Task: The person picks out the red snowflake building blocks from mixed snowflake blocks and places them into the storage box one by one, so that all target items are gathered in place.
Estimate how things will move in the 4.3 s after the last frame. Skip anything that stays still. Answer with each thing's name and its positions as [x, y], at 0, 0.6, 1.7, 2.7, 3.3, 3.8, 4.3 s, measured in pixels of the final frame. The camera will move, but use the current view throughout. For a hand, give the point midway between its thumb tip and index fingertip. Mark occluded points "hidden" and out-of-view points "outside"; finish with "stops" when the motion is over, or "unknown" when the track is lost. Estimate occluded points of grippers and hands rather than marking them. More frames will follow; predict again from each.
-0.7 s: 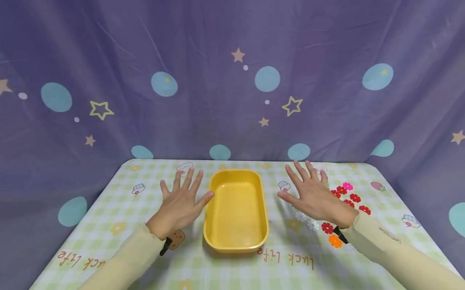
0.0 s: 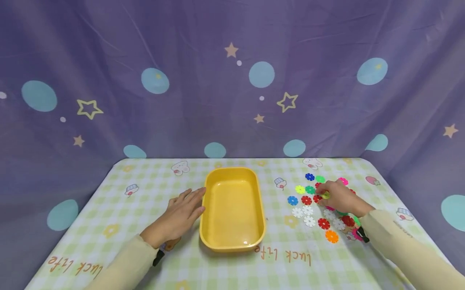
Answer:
red snowflake block: [318, 198] [318, 198] [314, 203] [308, 201] [241, 230] [245, 232] [245, 232]
right hand: [311, 198] [312, 202] [307, 207] [300, 205] [236, 234] [246, 207] [299, 202]

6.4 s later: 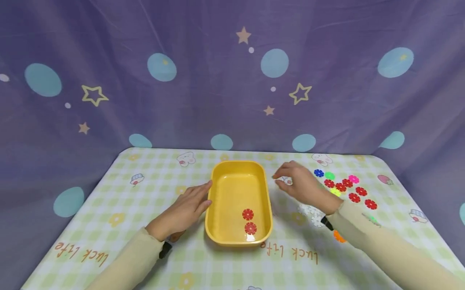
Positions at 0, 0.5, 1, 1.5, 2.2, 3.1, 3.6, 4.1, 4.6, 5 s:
red snowflake block: [329, 184] [329, 183] [329, 183] [328, 183] [257, 188] [249, 206] stops
right hand: [270, 182] [323, 186] [322, 184] [318, 184] [252, 191] [260, 179] [330, 188] [333, 191] [334, 190] [330, 189]

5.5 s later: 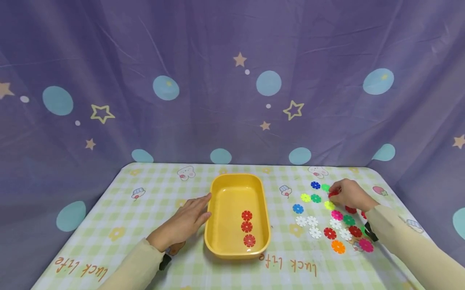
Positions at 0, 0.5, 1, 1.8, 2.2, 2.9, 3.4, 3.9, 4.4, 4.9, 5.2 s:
red snowflake block: [333, 193] [285, 180] [247, 199] [245, 206] stops
red snowflake block: [356, 201] [356, 201] [356, 201] [356, 201] [356, 201] [357, 200] [357, 199] [357, 201] [325, 183] [256, 192] [243, 197]
right hand: [323, 195] [277, 184] [241, 201] [242, 195] [295, 184] [350, 203] [348, 202] [348, 203] [317, 187] [250, 195] [237, 199]

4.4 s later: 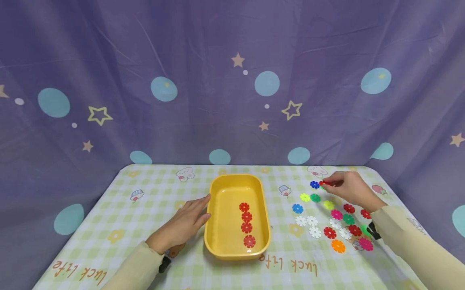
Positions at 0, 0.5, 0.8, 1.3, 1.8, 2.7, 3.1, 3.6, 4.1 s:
red snowflake block: [324, 183] [255, 193] [242, 198] [241, 191] [242, 193] stops
right hand: [316, 187] [250, 195] [236, 200] [233, 195] [236, 198] [298, 180] [336, 194] [336, 197] [334, 198]

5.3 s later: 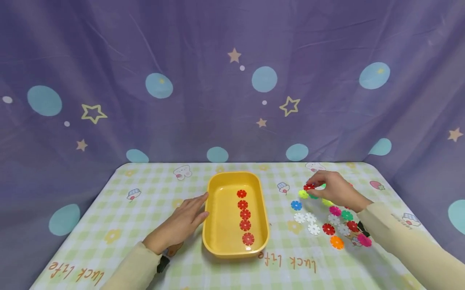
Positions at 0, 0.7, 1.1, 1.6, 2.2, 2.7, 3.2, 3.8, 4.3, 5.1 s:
red snowflake block: [310, 187] [245, 218] [229, 236] stops
red snowflake block: [347, 204] [347, 204] [347, 204] [347, 204] [347, 204] [347, 204] [346, 201] [346, 202] [344, 200] [271, 200]
right hand: [301, 191] [238, 225] [222, 242] [246, 219] [331, 205] [340, 207] [339, 206] [337, 205] [335, 203] [263, 205]

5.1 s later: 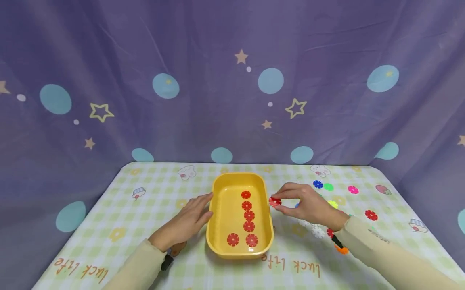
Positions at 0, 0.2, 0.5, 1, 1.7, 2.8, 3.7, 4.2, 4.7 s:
red snowflake block: [275, 201] [249, 215] [232, 223] stops
red snowflake block: [371, 215] [371, 215] [371, 215] [371, 215] hidden [376, 213] [374, 214] [315, 197] [237, 209]
right hand: [268, 206] [242, 218] [225, 226] [234, 211] [347, 207] [369, 218] [363, 217] [308, 201] [230, 214]

